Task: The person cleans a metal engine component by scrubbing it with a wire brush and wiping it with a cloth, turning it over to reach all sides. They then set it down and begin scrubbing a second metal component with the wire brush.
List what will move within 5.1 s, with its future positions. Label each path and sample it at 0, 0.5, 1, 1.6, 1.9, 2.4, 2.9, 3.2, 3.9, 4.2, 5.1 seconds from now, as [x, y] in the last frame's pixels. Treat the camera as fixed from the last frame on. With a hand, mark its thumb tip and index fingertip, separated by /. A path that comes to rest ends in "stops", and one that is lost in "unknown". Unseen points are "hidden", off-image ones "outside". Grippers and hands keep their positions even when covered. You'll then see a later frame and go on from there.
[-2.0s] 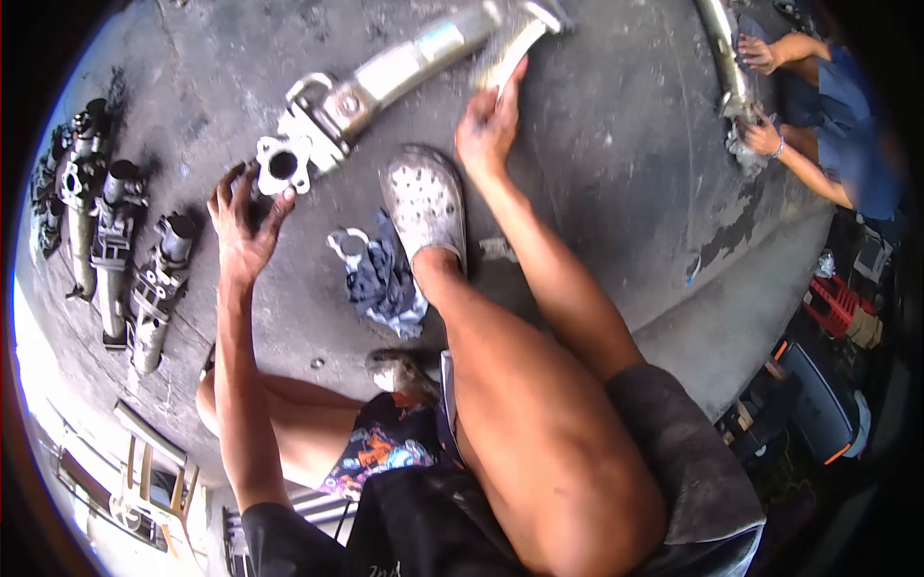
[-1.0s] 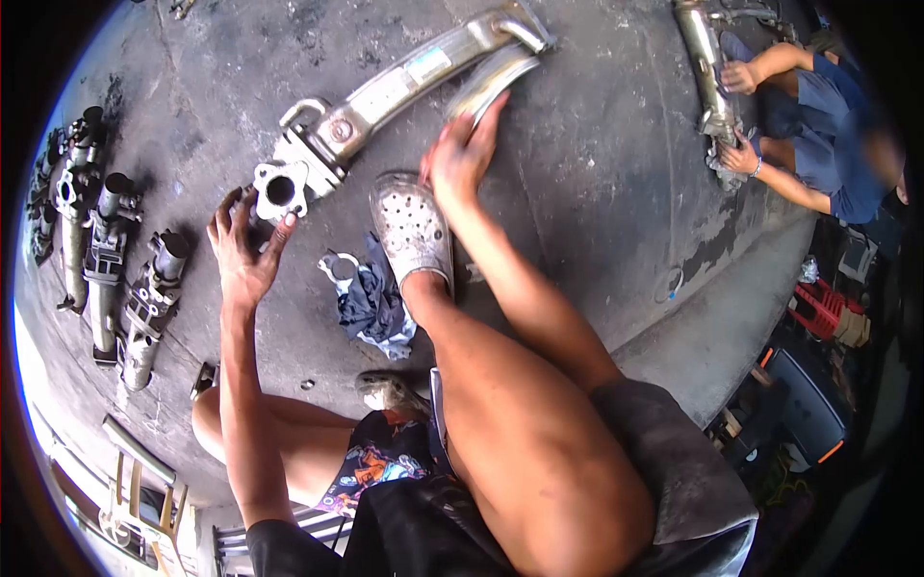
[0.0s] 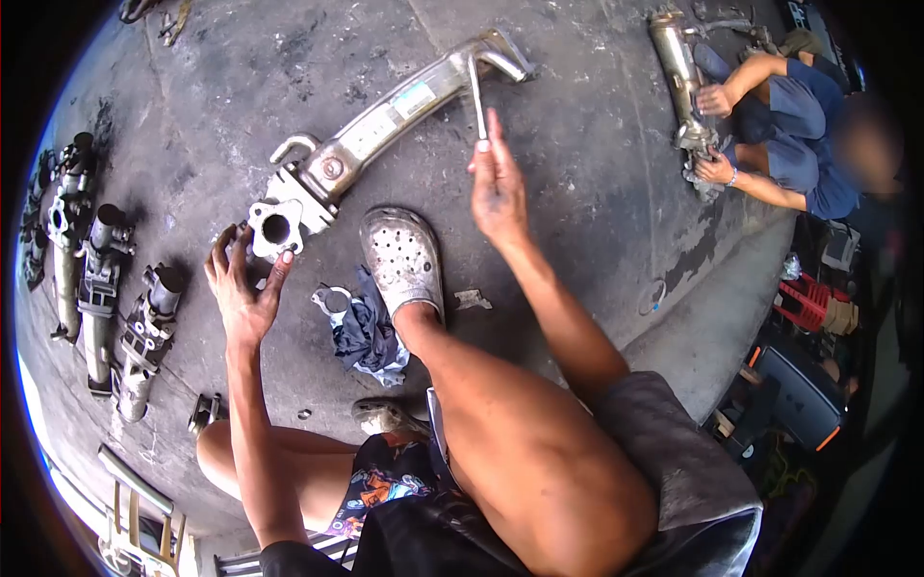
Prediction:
red-handled wire brush: [479, 115] [534, 142] [524, 201] [517, 212] stops
dark blue rag: [364, 329] [364, 329] [364, 329] [366, 323] [337, 387] [458, 291] [551, 279] [745, 310] [551, 311] [520, 288] [520, 288]
white cloth: [387, 371] [387, 371] [387, 371] [387, 371] [361, 348] [327, 381] [413, 293] [406, 261] [349, 293] [368, 382] [523, 181]
left hand: [285, 262]/[247, 232] [284, 259]/[247, 229] [308, 342]/[277, 331] [368, 360]/[343, 327] [323, 423]/[312, 394] [437, 334]/[405, 296] [436, 307]/[423, 236] [348, 289]/[340, 241] [361, 356]/[347, 317] [369, 409]/[375, 359] [493, 255]/[529, 236]
right hand: [478, 147]/[490, 117] [546, 164]/[542, 143] [537, 240]/[552, 197] [504, 347]/[494, 328] [516, 342]/[511, 326] [453, 356]/[424, 235] [614, 282]/[590, 241] [777, 312]/[778, 276] [563, 304]/[555, 295] [534, 293]/[551, 241] [550, 174]/[525, 158]

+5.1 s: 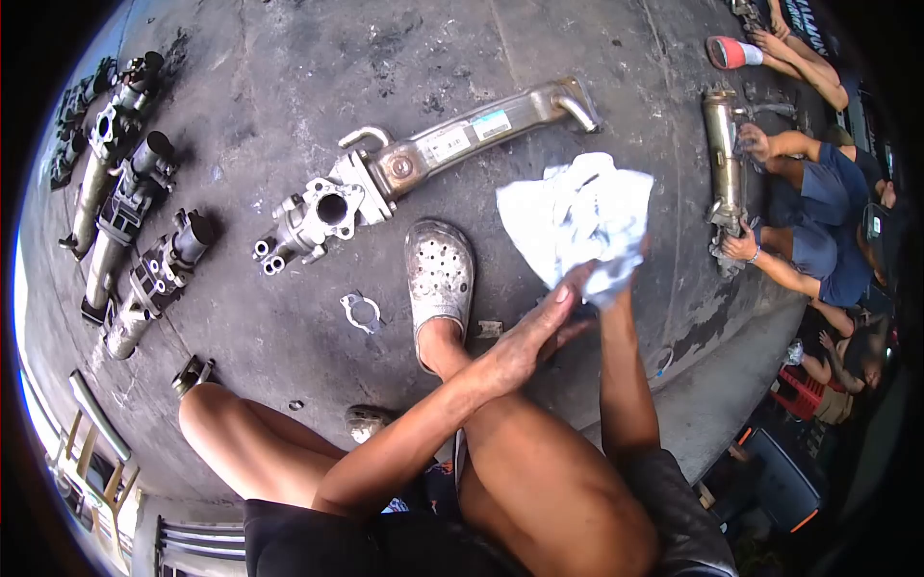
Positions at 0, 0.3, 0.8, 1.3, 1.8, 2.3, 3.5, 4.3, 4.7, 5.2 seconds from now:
long steel engine cooler with valve housing: [422, 156] [422, 156] [422, 156] [422, 156] [425, 159] [417, 164] [430, 165] [421, 166] [444, 153] [419, 164]
white cloth: [577, 224] [513, 246] [544, 176] [580, 91] [490, 99] [422, 138] [491, 111] [365, 121] [378, 140] [458, 138]
left hand: [548, 282]/[578, 274] [511, 216]/[519, 204] [519, 141]/[532, 154] [470, 232]/[483, 205] [356, 200]/[318, 165] stops
right hand: [604, 222]/[582, 203] [551, 261]/[535, 254] [539, 265]/[540, 213] [548, 88]/[571, 77] [468, 110]/[470, 99] [421, 145]/[434, 121] [493, 131]/[499, 96] [366, 147]/[377, 126] [387, 182]/[374, 136] [478, 158]/[467, 128]

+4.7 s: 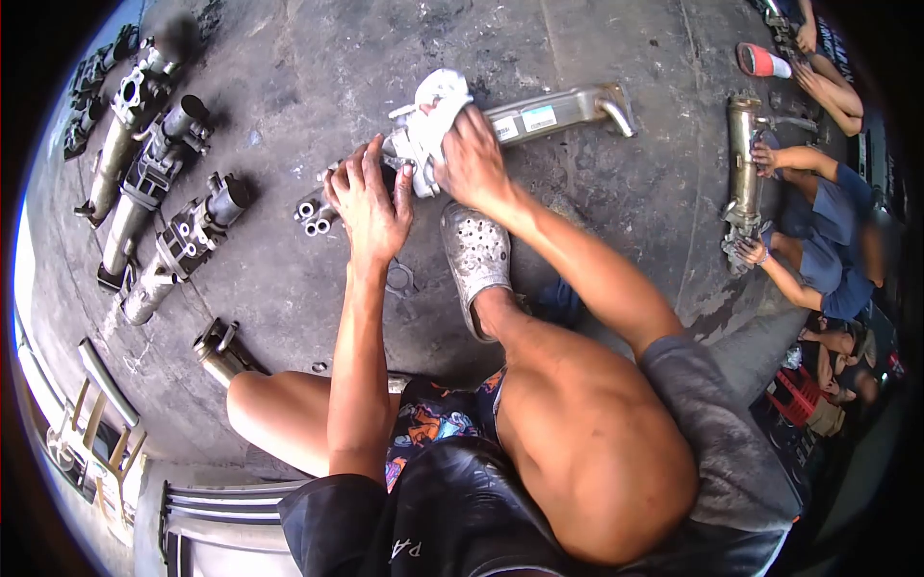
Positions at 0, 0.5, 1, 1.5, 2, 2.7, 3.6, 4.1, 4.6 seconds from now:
long steel engine cooler with valve housing: [488, 133] [471, 145] [494, 135] [487, 133] [502, 128] [480, 134] [292, 244] [209, 404] [233, 483]
white cloth: [436, 118] [505, 122] [630, 109] [589, 91] [621, 103] [620, 86] [416, 231] outside [164, 459]
left hand: [406, 170]/[378, 137] [409, 170]/[379, 137] [407, 167]/[381, 138] [408, 166]/[378, 138] [316, 183]/[293, 175] [313, 185]/[303, 177] unknown
right hand: [438, 157]/[430, 113] [521, 142]/[514, 113] [641, 113]/[655, 87] [605, 103]/[614, 99] [613, 107]/[625, 108] [615, 116]/[617, 95] [487, 305]/[419, 333] outside [156, 484]/[90, 445]

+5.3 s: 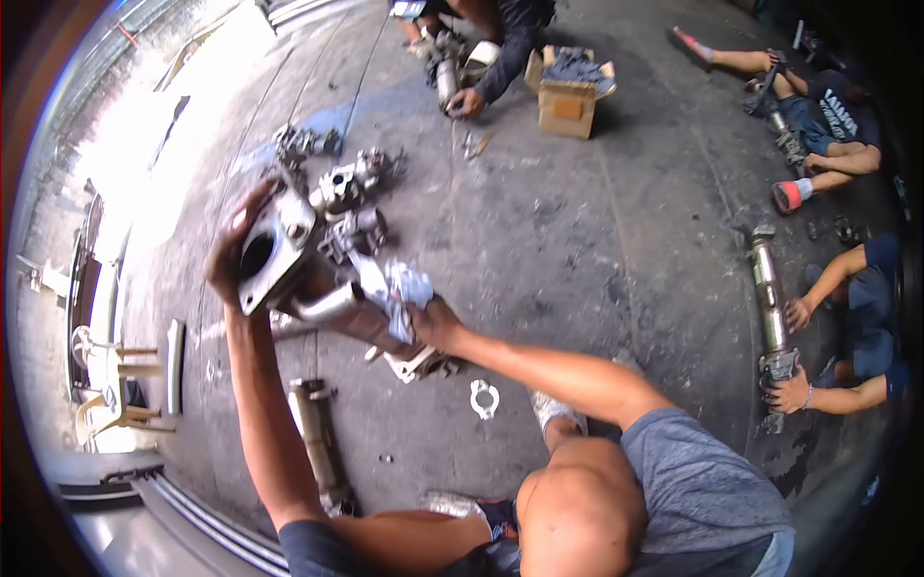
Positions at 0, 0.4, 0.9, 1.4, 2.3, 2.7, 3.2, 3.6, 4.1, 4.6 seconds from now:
long steel engine cooler with valve housing: [346, 314] [342, 299] [338, 297] [347, 283] [341, 259] [341, 274] [356, 264] [364, 253] [346, 285] [329, 297]
white cloth: [396, 291] [383, 267] [402, 296] [410, 283] [384, 267] [372, 258] [400, 274] [404, 209] [335, 183] [330, 209]
left hand: [229, 229]/[267, 182] [238, 217]/[283, 172] [213, 225]/[264, 172] [217, 210]/[268, 162] [217, 225]/[282, 173] [225, 224]/[264, 175] [271, 195]/[282, 159] [280, 183]/[298, 147] [256, 194]/[277, 184] [217, 207]/[276, 162]
right hand: [396, 299]/[389, 288] [383, 286]/[373, 278] [388, 305]/[382, 290] [395, 291]/[388, 273] [383, 282]/[371, 278] [373, 279]/[358, 271] [391, 297]/[384, 281] [395, 196]/[390, 202] [346, 146]/[334, 165] [283, 98]/[320, 119]

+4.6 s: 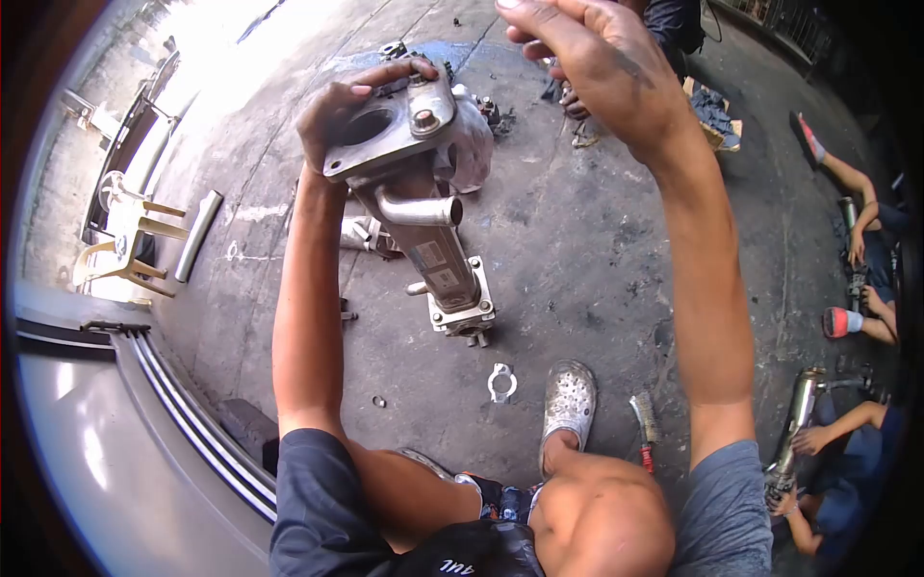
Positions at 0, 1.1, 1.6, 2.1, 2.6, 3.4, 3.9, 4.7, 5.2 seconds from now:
long steel engine cooler with valve housing: [427, 238] [467, 196] [463, 227] [471, 226] [497, 216] [496, 226] [491, 221] [498, 257] [521, 272]
white cloth: [468, 144] [439, 182] [451, 231] [449, 231] [464, 215] [442, 221] [438, 221] [458, 230] [450, 304]
left hand: [332, 87]/[425, 66] [429, 207]/[448, 197] [434, 233]/[454, 226] [432, 229]/[454, 234] [471, 233]/[463, 204] [462, 234]/[452, 209] [455, 248]/[447, 228] [459, 269]/[462, 251] [439, 311]/[430, 312]
right hand: outside/[516, 45] [548, 82]/[512, 74] [543, 88]/[511, 76] [556, 92]/[532, 84] [578, 89]/[565, 91] [590, 101]/[574, 107] [560, 92]/[545, 99] [572, 132]/[573, 138] [608, 103]/[588, 98]

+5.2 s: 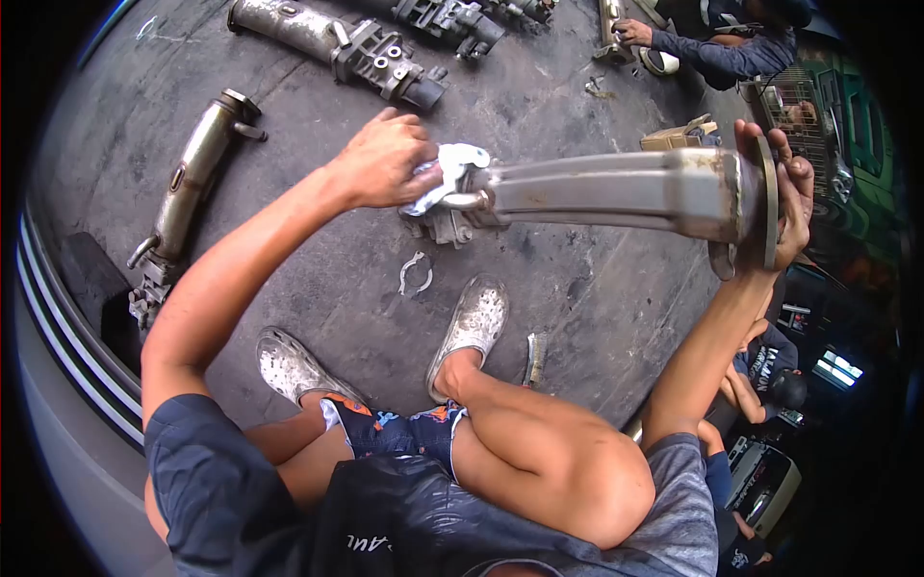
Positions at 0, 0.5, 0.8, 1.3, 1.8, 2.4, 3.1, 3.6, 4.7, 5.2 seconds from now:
long steel engine cooler with valve housing: [585, 192] [594, 183] [597, 184] [609, 174] [610, 174] [601, 227] [584, 242] [593, 246] [599, 257] [587, 254]
red-handled wire brush: [536, 364] [536, 364] [536, 364] [536, 364] [536, 364] [536, 364] [536, 364] [536, 364] [593, 395] [617, 397]
white cloth: [450, 173] [508, 174] [504, 164] [554, 153] [538, 151] [561, 213] [584, 231] [579, 236] [591, 210] [571, 222]
left hand: [435, 175]/[414, 169] [488, 204]/[487, 170] [507, 165]/[499, 148] [524, 171]/[544, 136] [506, 170]/[522, 140] [555, 227]/[563, 192] [570, 244]/[585, 226] [564, 245]/[577, 229] [587, 206]/[606, 191] [565, 216]/[574, 211]
right hand: [783, 171]/[789, 166] [795, 199]/[784, 158] [797, 207]/[781, 169] [798, 198]/[788, 173] [780, 199]/[779, 170] [757, 258]/[744, 222] [648, 256]/[637, 250] [643, 285]/[633, 289] [585, 412]/[570, 412] [614, 412]/[602, 408]

